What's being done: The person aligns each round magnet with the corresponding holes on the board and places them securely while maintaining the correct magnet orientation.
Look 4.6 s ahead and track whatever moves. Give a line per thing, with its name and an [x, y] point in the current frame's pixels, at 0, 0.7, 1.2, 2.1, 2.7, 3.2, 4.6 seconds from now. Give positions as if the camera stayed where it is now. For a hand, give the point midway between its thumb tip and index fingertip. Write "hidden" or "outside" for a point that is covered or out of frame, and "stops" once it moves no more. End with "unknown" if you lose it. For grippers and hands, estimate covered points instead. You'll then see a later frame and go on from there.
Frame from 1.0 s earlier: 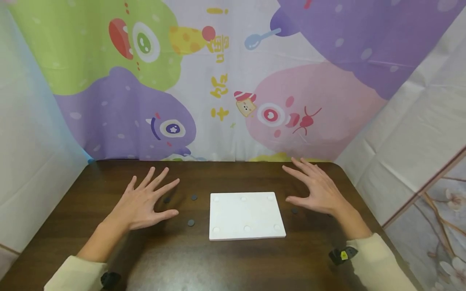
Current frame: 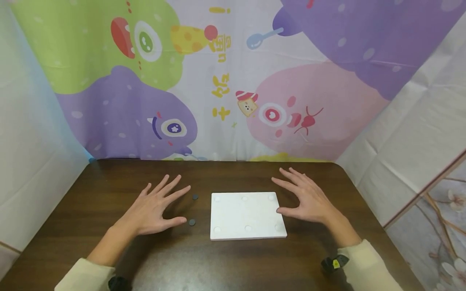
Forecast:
left hand: [188, 199] [192, 203] [192, 206] [194, 213] [195, 216] [194, 217] [193, 222]
right hand: [270, 192] [267, 198] [266, 203] [264, 209] [265, 213] stops

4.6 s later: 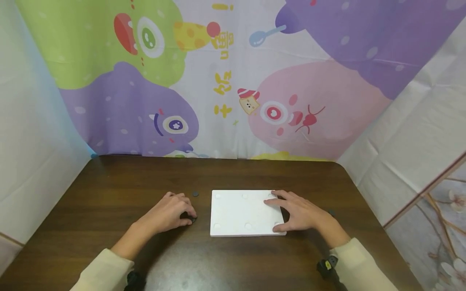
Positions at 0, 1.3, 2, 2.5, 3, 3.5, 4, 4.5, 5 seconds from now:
round dark gray magnet: [193, 219] [202, 217] [214, 217] [223, 217] [230, 215] [240, 215] [246, 219] [248, 224] [248, 226]
left hand: [193, 218] [203, 215] [213, 214] [221, 213] [230, 212] [239, 213] [244, 215] [245, 220] [246, 223]

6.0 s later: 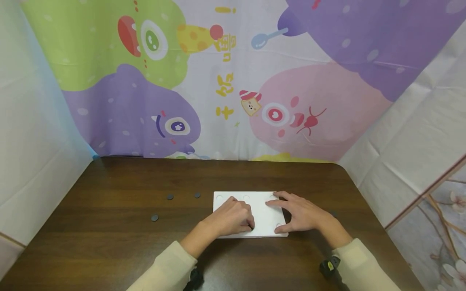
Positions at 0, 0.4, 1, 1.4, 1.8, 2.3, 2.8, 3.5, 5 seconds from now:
left hand: [249, 224] [248, 223] [248, 216] [245, 214] [240, 211] [232, 208] [226, 206] [216, 205] [207, 195]

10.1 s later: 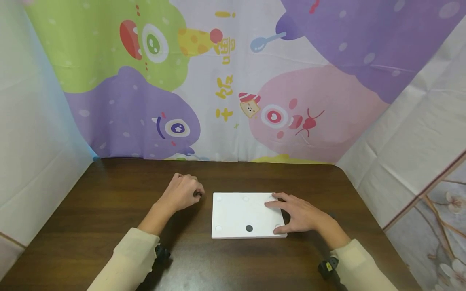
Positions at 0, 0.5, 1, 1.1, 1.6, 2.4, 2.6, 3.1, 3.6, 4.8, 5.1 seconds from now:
round dark gray magnet: [199, 194] [200, 192] [202, 195] [202, 195] [203, 200] [207, 208] [207, 207] [210, 210] [213, 212] [218, 224] [218, 226]
left hand: [200, 192] [202, 191] [203, 193] [203, 194] [203, 199] [207, 206] [207, 207] [211, 208] [213, 211] [218, 221] [217, 223]

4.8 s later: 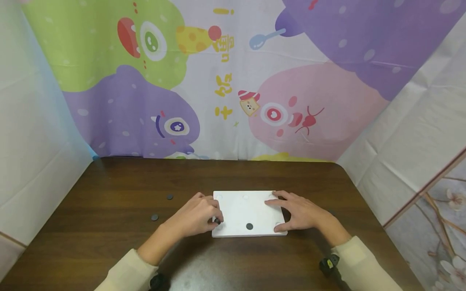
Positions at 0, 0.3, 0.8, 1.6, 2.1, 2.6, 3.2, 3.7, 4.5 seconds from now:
left hand: [218, 219] [218, 222] [218, 224] [218, 225] [219, 224] [219, 220] [218, 218] [213, 216] [203, 213]

